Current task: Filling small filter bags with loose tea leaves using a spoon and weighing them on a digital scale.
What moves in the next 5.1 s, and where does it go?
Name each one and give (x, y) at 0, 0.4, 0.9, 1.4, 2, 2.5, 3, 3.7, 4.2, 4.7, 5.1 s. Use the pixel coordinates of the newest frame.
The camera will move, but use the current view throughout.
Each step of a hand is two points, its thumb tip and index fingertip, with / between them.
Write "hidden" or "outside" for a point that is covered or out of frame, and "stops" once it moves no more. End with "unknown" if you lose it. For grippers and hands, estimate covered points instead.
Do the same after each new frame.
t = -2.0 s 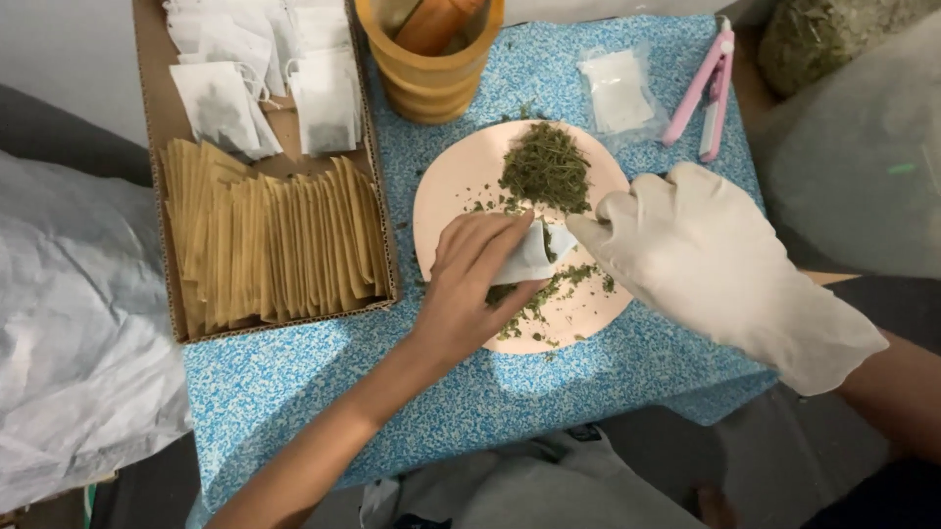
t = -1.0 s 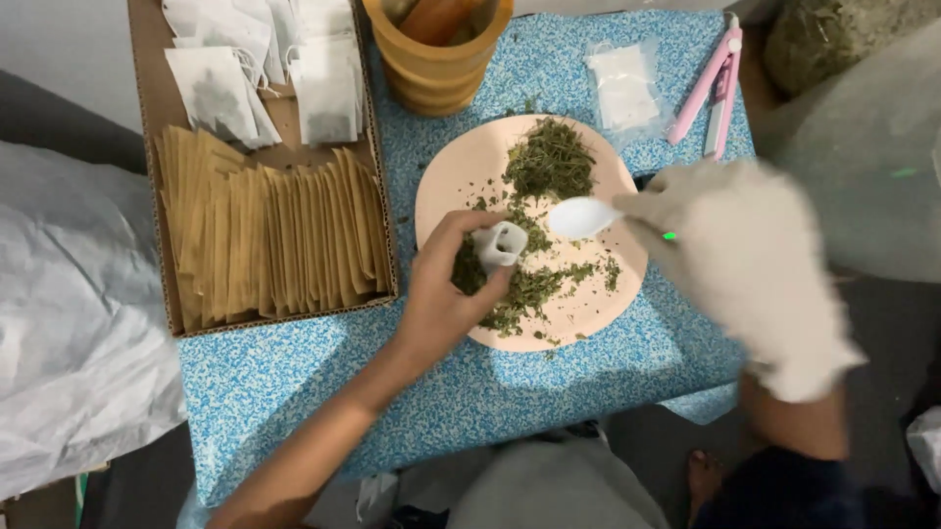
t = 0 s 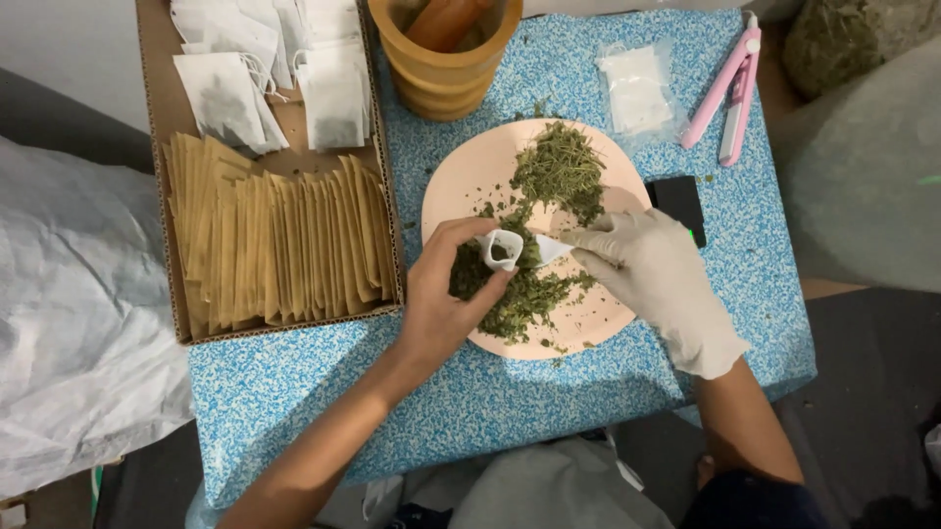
white plastic spoon: (560, 248) (572, 246) (563, 258) (573, 245) (575, 238) (564, 242) (534, 251) (556, 250) (619, 195) (534, 204) (545, 244)
white filter bag with tea leaves: (501, 250) (504, 253) (504, 255) (502, 253) (499, 253) (495, 261) (494, 269) (494, 263) (503, 246) stops
left hand: (509, 267)/(494, 225) (512, 271)/(498, 224) (513, 274)/(499, 227) (513, 273)/(501, 223) (516, 277)/(489, 211) (514, 282)/(489, 214) (517, 291)/(494, 221) (511, 286)/(487, 218) (513, 278)/(483, 207) (511, 276)/(487, 218) (515, 269)/(491, 211)
right hand: (574, 250)/(572, 248) (588, 254)/(595, 252) (574, 263)/(578, 257) (587, 251)/(588, 252) (601, 237)/(593, 231) (585, 243)/(593, 231) (615, 212)/(596, 260) (644, 224)/(630, 261) (635, 182)/(652, 186) (564, 201)/(556, 198) (554, 231)/(557, 239)

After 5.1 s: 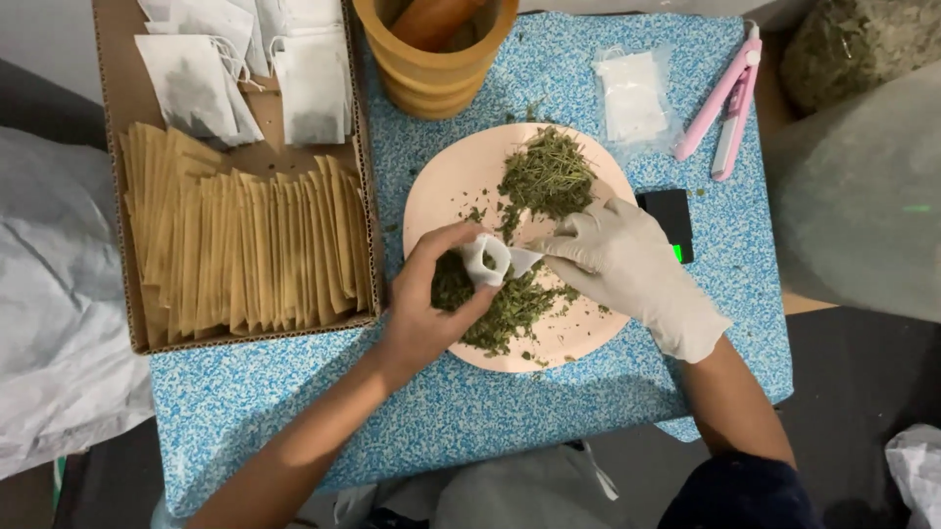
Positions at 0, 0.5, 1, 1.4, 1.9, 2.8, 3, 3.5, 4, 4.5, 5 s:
white plastic spoon: (531, 259) (551, 243) (512, 299) (481, 346) (480, 318) (495, 334) (500, 348) (542, 341) (546, 307) (553, 297) (596, 274)
white filter bag with tea leaves: (487, 260) (518, 253) (502, 223) (488, 199) (462, 176) (454, 163) (464, 168) (511, 247) (493, 261) (489, 270) (492, 279)
left hand: (499, 284)/(477, 224) (527, 283)/(498, 206) (521, 281)/(432, 156) (513, 261)/(421, 133) (492, 234)/(387, 111) (486, 217)/(371, 107) (495, 218)/(394, 110) (526, 279)/(499, 205) (502, 288)/(481, 220) (500, 296)/(476, 228) (501, 306)/(489, 250)
right hand: (541, 245)/(544, 254) (556, 244)/(560, 241) (523, 307)/(514, 292) (508, 359)/(496, 326) (495, 334)/(498, 311) (513, 351)/(525, 351) (525, 363)/(526, 349) (567, 354)/(554, 323) (559, 317)/(559, 300) (565, 309)/(572, 302) (609, 298)/(611, 264)

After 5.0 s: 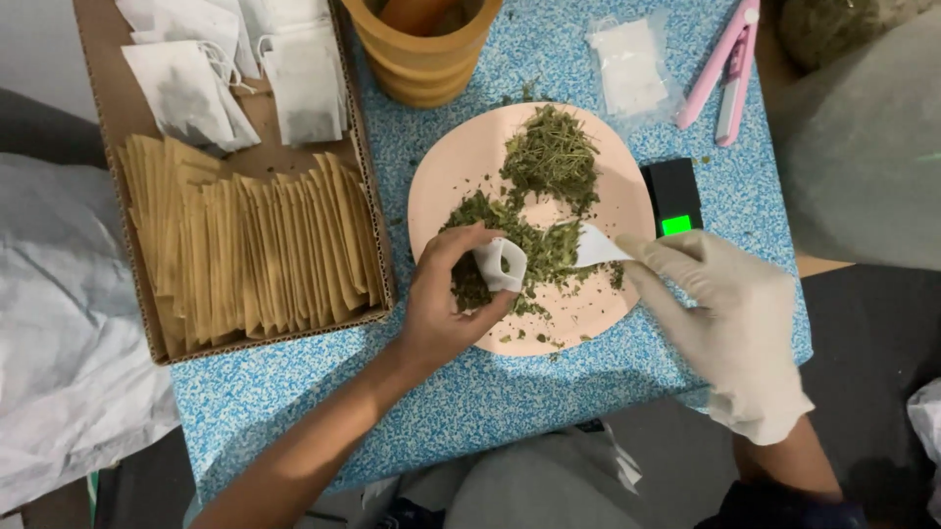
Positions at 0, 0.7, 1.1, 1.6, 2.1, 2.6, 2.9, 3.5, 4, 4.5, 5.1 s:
white plastic spoon: (607, 250) (563, 257) (570, 249) (551, 290) (561, 291) stops
white filter bag with tea leaves: (501, 264) (495, 266) (493, 267) (490, 254) (727, 192) (618, 109) (602, 101) (610, 100) (618, 121) (638, 115) (678, 166)
left hand: (513, 290)/(496, 235) (512, 291)/(478, 224) (508, 292)/(475, 224) (459, 242)/(503, 200) (690, 194)/(806, 50) (579, 70)/outside (567, 61)/(602, 16) (608, 124)/(609, 85) (626, 160)/(635, 125) (646, 186)/(650, 138) (688, 184)/(687, 170)
right hand: (622, 273)/(621, 238) (590, 257)/(612, 258) (601, 258)/(660, 334) (573, 307)/(578, 292) (683, 168)/(727, 140) (663, 82)/(667, 69) (621, 93)/(614, 17) (640, 83)/(642, 80) (645, 91)/(658, 78) (674, 92)/(692, 72) (697, 119)/(720, 123)

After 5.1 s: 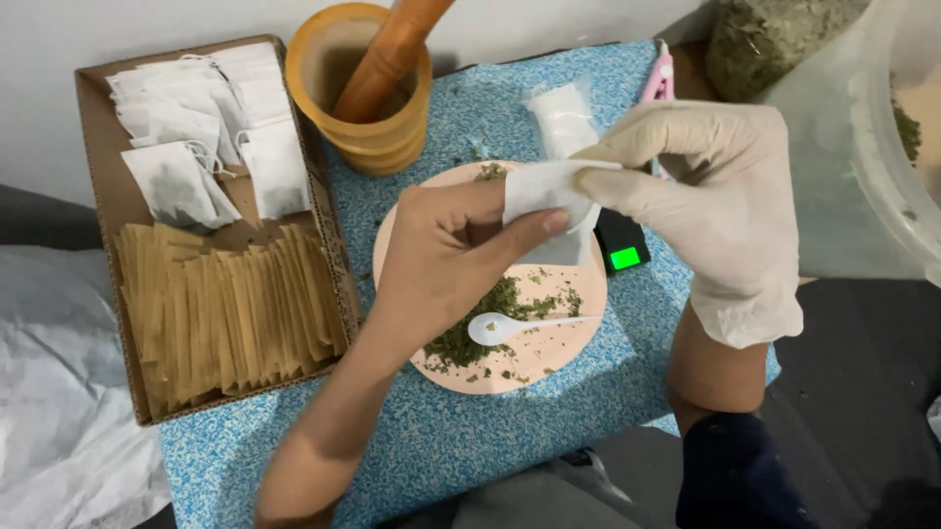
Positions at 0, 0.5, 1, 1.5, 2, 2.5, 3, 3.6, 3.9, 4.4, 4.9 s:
white filter bag with tea leaves: (551, 209) (635, 164) (635, 196) (623, 210) (623, 212) (624, 211) (624, 211) (624, 211) (624, 211) (622, 210) (441, 174)
left hand: (561, 222)/(569, 211) (630, 158)/(636, 151) (615, 193)/(613, 174) (596, 200)/(599, 183) (597, 195)/(590, 181) (590, 181)/(583, 179) (589, 183)/(573, 187) (591, 187)/(573, 195) (591, 187)/(569, 198) (596, 187)/(589, 186) (377, 152)/(396, 124)
right hand: (574, 169)/(590, 171) (639, 182)/(635, 152) (635, 193)/(633, 156) (630, 196)/(623, 175) (635, 185)/(622, 166) (653, 170)/(649, 162) (636, 160)/(648, 179) (633, 171)/(656, 189) (631, 178)/(656, 184) (629, 179)/(652, 184) (433, 154)/(429, 138)

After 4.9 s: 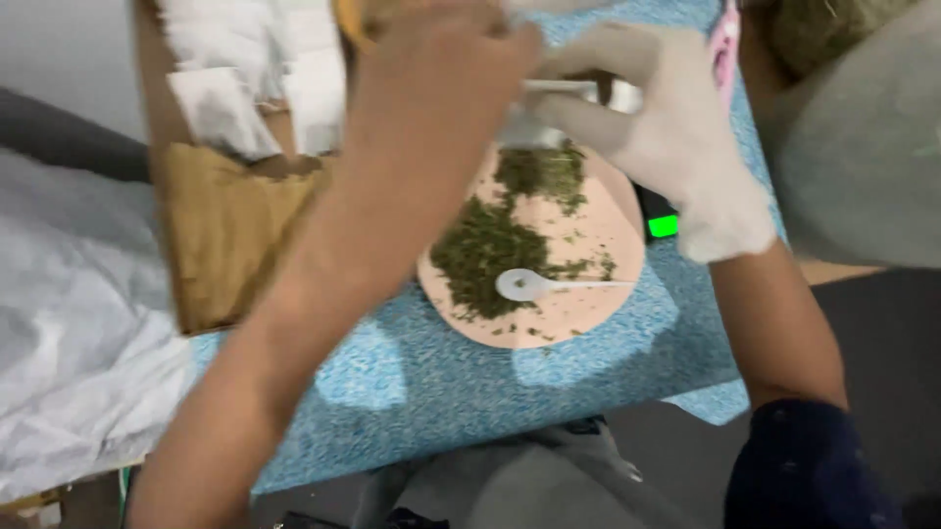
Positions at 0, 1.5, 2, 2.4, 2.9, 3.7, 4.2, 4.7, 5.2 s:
white filter bag with tea leaves: (538, 115) hidden (260, 108) stops
clear plastic packet of empty filter bags: (645, 101) (645, 101) (645, 101) (643, 106) (650, 157) (676, 134) (674, 142) (661, 145) (638, 141)
left hand: (476, 89)/(501, 61) (242, 128)/(235, 59) (558, 321)/(639, 278) (570, 187)/(591, 161) (608, 116)/(620, 105) (639, 145)/(636, 136) (641, 147)/(656, 135) (644, 140)/(636, 134) (623, 153)/(629, 125)
right hand: (532, 95)/(531, 79) (367, 182)/(345, 146) (623, 93)/(686, 48) (636, 118)/(669, 46) (643, 166)/(632, 49) (657, 143)/(663, 98) (641, 131)/(656, 123) (610, 149)/(610, 132) (604, 179)/(590, 114)

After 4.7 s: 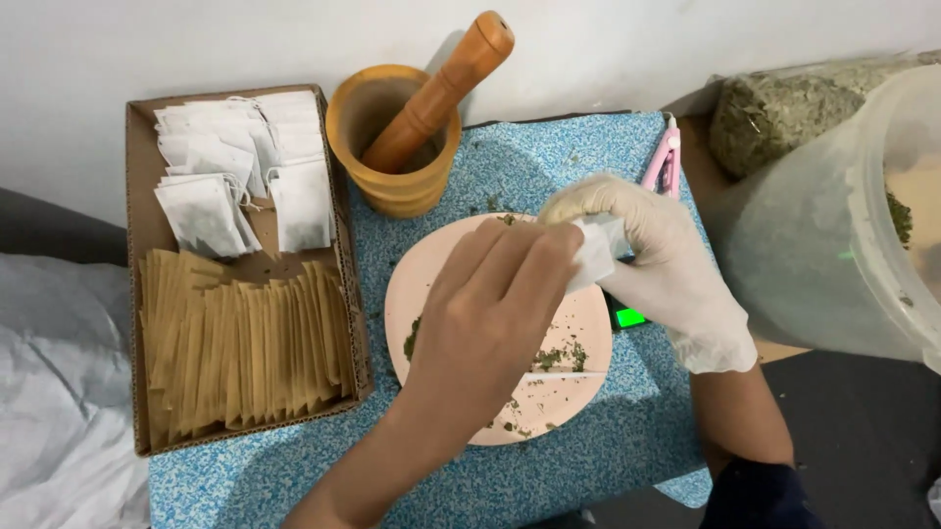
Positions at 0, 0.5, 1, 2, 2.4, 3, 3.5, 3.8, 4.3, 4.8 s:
clear plastic packet of empty filter bags: (595, 247) (577, 239) (578, 240) (584, 178) stops
empty white filter bag: hidden hidden (540, 229) (530, 262) (548, 277) (530, 286) (542, 327) (544, 318) (516, 337) (527, 333)
left hand: (580, 252)/(572, 250) (563, 256)/(565, 234) (544, 242)/(548, 230) (495, 222)/(510, 198) (548, 264)/(538, 247) (533, 269)/(547, 258) (520, 330)/(535, 334) (532, 339)/(525, 344) (523, 316)/(529, 316) (542, 329)/(552, 308)
right hand: (551, 250)/(550, 233) (549, 272)/(529, 213) (564, 231)/(548, 240) (591, 128)/(607, 118) (593, 275)/(568, 226) (557, 276)/(550, 264) (549, 327)/(566, 336) (562, 362)/(570, 353) (527, 357)/(538, 330) (542, 337)/(555, 319)

